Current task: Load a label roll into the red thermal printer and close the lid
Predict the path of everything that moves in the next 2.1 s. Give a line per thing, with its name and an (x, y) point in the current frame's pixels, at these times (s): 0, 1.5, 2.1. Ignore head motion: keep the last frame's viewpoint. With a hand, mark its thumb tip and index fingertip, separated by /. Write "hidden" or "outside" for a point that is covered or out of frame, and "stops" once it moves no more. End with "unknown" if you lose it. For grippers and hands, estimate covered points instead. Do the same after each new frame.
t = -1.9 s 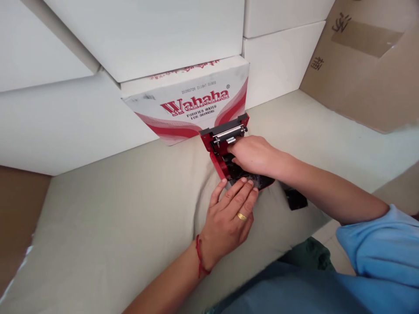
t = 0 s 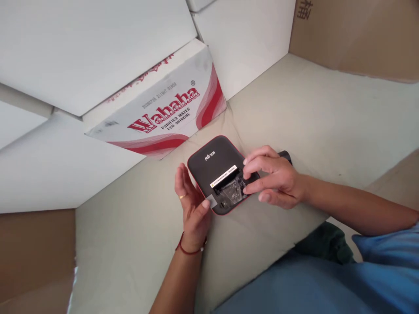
red and black thermal printer: (219, 173) (220, 170) (228, 172)
black label roll: (232, 191) (228, 177) (229, 175)
left hand: (211, 202)/(187, 171) (212, 200)/(195, 165) (214, 198)/(200, 166)
right hand: (261, 203)/(246, 196) (226, 163)/(225, 168) (237, 161)/(237, 168)

